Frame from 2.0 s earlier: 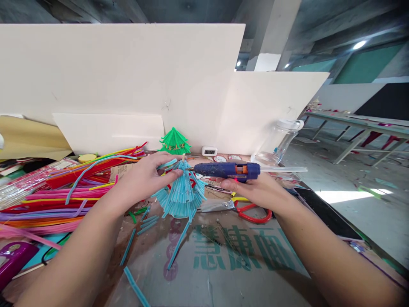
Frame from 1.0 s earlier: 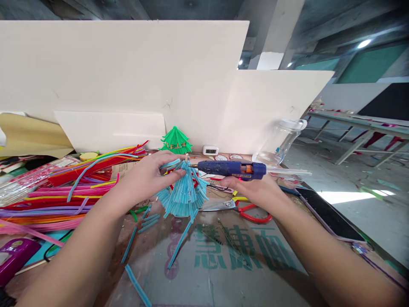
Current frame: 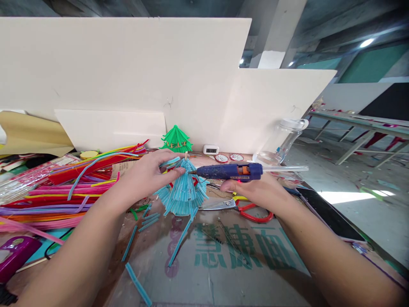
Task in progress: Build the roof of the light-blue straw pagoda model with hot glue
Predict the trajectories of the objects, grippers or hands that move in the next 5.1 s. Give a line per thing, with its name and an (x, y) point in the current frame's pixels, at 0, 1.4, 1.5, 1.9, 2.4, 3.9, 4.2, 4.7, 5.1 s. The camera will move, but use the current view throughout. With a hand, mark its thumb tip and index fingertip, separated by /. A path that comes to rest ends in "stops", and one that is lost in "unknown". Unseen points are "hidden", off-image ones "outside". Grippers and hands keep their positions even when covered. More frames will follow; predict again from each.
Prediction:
dark blue hot glue gun: (231, 172) (249, 160) (246, 165) (233, 167) (240, 177) (236, 180) (234, 181) (232, 186) (230, 191)
left hand: (186, 169)/(187, 161) (185, 164)/(185, 156) (185, 165)/(185, 157) (183, 164)/(182, 161) (190, 171)/(189, 171) (189, 169)/(190, 165) (189, 169)/(190, 164) (188, 168)/(188, 164) (187, 168)/(187, 165)
right hand: (217, 184)/(217, 175) (242, 170)/(236, 181) (240, 171)/(231, 184) (223, 175)/(220, 186) (225, 185)/(222, 183) (219, 189)/(216, 182) (220, 193)/(216, 189) (221, 200)/(216, 191) (220, 208)/(219, 198)

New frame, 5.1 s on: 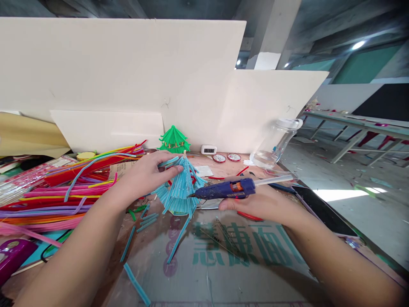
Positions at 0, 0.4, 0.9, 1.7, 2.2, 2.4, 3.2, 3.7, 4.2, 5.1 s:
dark blue hot glue gun: (227, 189) (240, 152) (213, 163) (212, 165) stops
long light-blue straw strip: (169, 162) (150, 142) (122, 212) (240, 245) (223, 247) (224, 241) (245, 244) (241, 243) (237, 245) (230, 249)
left hand: (185, 167)/(184, 164) (161, 140)/(163, 139) (118, 116)/(115, 123) (192, 164)/(187, 171) (177, 155)/(179, 154) (175, 160)/(176, 152) (183, 175)/(181, 162) (184, 176)/(180, 167) stops
right hand: (217, 207)/(216, 196) (236, 155)/(231, 162) (213, 165)/(215, 163) (195, 183)/(196, 180) (197, 183)/(202, 188) (195, 182)/(202, 187) (202, 179)/(196, 172) (199, 182)/(195, 179) (197, 183)/(191, 179) (193, 186)/(201, 186)

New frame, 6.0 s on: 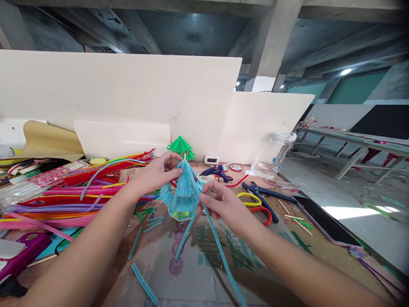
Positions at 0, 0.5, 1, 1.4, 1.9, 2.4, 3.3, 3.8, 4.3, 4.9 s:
long light-blue straw strip: (215, 234) (212, 241) (211, 243) (210, 246) (208, 243) (206, 240) (204, 241) (203, 245) (201, 240) (206, 239)
left hand: (185, 169)/(182, 162) (188, 160)/(183, 162) (188, 162)/(184, 164) (188, 161)/(183, 167) (191, 167)/(181, 168) (187, 164)/(183, 167) (188, 163)/(184, 166) (187, 164)/(184, 166) (184, 159)/(183, 166) (166, 149)/(166, 153)
right hand: (197, 195)/(203, 195) (196, 206)/(199, 214) (192, 208)/(196, 216) (191, 209)/(196, 216) (191, 210)/(195, 217) (190, 211)/(195, 218) (192, 206)/(194, 217) (190, 207)/(192, 217) (193, 203)/(195, 215) (209, 196)/(210, 202)

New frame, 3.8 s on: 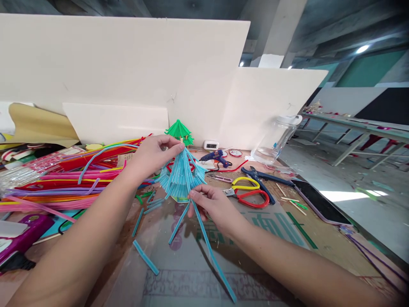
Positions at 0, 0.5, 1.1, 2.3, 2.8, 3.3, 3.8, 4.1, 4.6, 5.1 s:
long light-blue straw strip: (201, 224) (200, 219) (204, 219) (204, 219) (204, 219) (204, 216) (210, 225) (213, 222) stops
left hand: (185, 146)/(182, 149) (182, 141)/(182, 149) (162, 130)/(163, 135) (180, 147)/(183, 143) (172, 133)/(172, 138) (157, 129)/(160, 134) (182, 142)/(182, 142) (184, 146)/(182, 145) (184, 146)/(182, 145) (185, 146)/(182, 150)
right hand: (188, 189)/(190, 199) (192, 186)/(193, 197) (208, 179)/(209, 186) (210, 175)/(205, 186) (206, 177)/(202, 189) (202, 181)/(201, 196) (195, 187)/(193, 198) (197, 184)/(195, 195) (192, 186)/(192, 196) (192, 186)/(192, 197)

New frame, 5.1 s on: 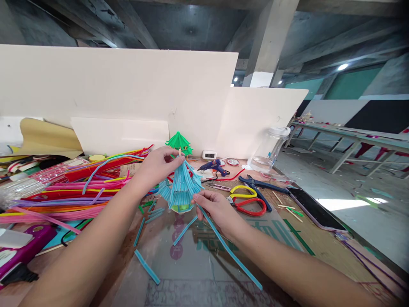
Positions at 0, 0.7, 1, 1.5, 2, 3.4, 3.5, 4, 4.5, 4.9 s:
long light-blue straw strip: (213, 226) (213, 228) (211, 226) (211, 227) (208, 227) (208, 231) (208, 231) (206, 232) (178, 273) (178, 273)
left hand: (185, 157)/(183, 160) (184, 155)/(180, 166) (184, 153)/(180, 167) (187, 157)/(186, 158) (187, 157)/(186, 159) (196, 174)/(192, 155) (197, 174)/(193, 155) (199, 176)/(195, 157) (188, 165)/(188, 150) (185, 162)/(185, 148)
right hand: (192, 194)/(192, 204) (192, 195)/(192, 205) (191, 196)/(191, 205) (191, 196)/(192, 206) (190, 197)/(191, 207) (200, 189)/(205, 198) (200, 189)/(205, 197) (197, 194)/(204, 196) (214, 188)/(214, 192) (248, 204)/(228, 193)

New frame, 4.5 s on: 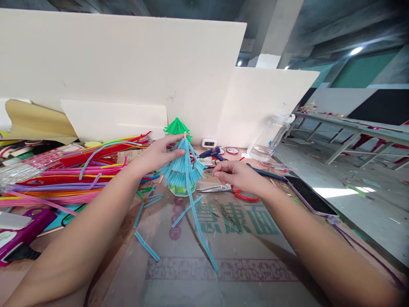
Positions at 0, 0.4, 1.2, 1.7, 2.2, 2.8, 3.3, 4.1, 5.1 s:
red and yellow handled scissors: (231, 188) (231, 187) (241, 188) (231, 194) (228, 192) (225, 197) (234, 188) (249, 182) (249, 182)
left hand: (187, 151)/(187, 135) (184, 147)/(184, 134) (185, 146)/(187, 136) (194, 151)/(199, 139) (192, 149)/(196, 137) (180, 144)/(183, 134) (183, 151)/(183, 136) (186, 161)/(187, 136) (185, 156)/(184, 139)
right hand: (212, 175)/(213, 178) (245, 191)/(227, 180) (241, 202)/(229, 186) (230, 207)/(221, 198) (233, 200)/(221, 197) (232, 208)/(221, 199) (242, 194)/(227, 183) (203, 169)/(198, 168) (194, 203)/(192, 205)

